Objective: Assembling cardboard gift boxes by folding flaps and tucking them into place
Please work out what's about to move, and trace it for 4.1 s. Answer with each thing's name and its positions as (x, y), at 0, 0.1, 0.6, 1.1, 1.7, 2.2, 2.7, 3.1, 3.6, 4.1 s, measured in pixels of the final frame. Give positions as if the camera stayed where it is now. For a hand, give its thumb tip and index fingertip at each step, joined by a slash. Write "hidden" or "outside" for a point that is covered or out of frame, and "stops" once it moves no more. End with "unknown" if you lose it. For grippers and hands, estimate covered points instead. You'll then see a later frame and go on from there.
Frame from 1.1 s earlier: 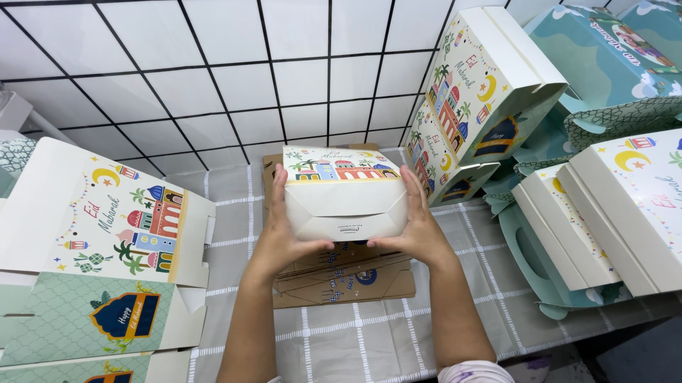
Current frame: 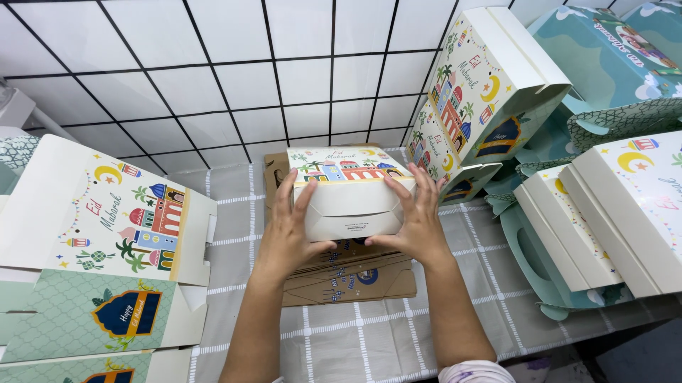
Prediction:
white Eid Mubarak gift box: (351, 194) (350, 192) (344, 191) (343, 182) (340, 213) (346, 222) (344, 224) (345, 224) (343, 222) (340, 221)
left hand: (330, 246)/(315, 176) (336, 247)/(299, 170) (328, 218)/(292, 190) (311, 213)/(275, 172) (312, 230)/(309, 223) (321, 238)/(320, 228) (321, 236)/(297, 195) (315, 232)/(308, 215) (315, 234)/(305, 215) (320, 247)/(305, 219)
right hand: (367, 242)/(385, 178) (366, 241)/(388, 175) (384, 205)/(402, 180) (386, 209)/(404, 173) (401, 216)/(402, 211) (395, 246)/(383, 205) (403, 218)/(412, 215) (405, 214)/(408, 196) (402, 208)/(398, 196) (376, 242)/(389, 203)

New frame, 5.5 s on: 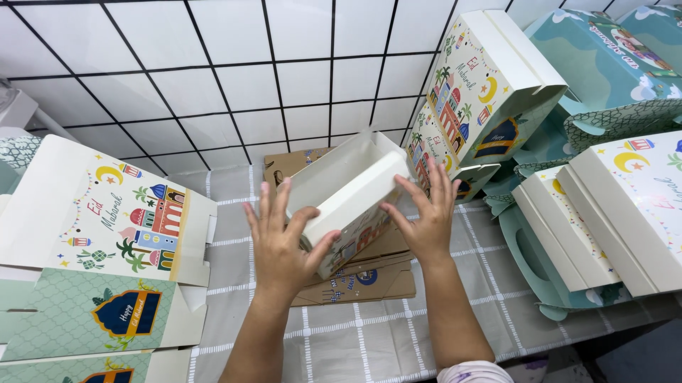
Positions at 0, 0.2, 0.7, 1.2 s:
white Eid Mubarak gift box: (346, 204) (348, 195) (339, 175) (341, 168)
left hand: (339, 234)/(318, 214) (348, 241)/(323, 198) (337, 216)/(301, 179) (352, 216)/(316, 178)
right hand: (382, 205)/(397, 179) (380, 197)/(398, 178) (369, 186)/(371, 172) (390, 180)/(382, 180)

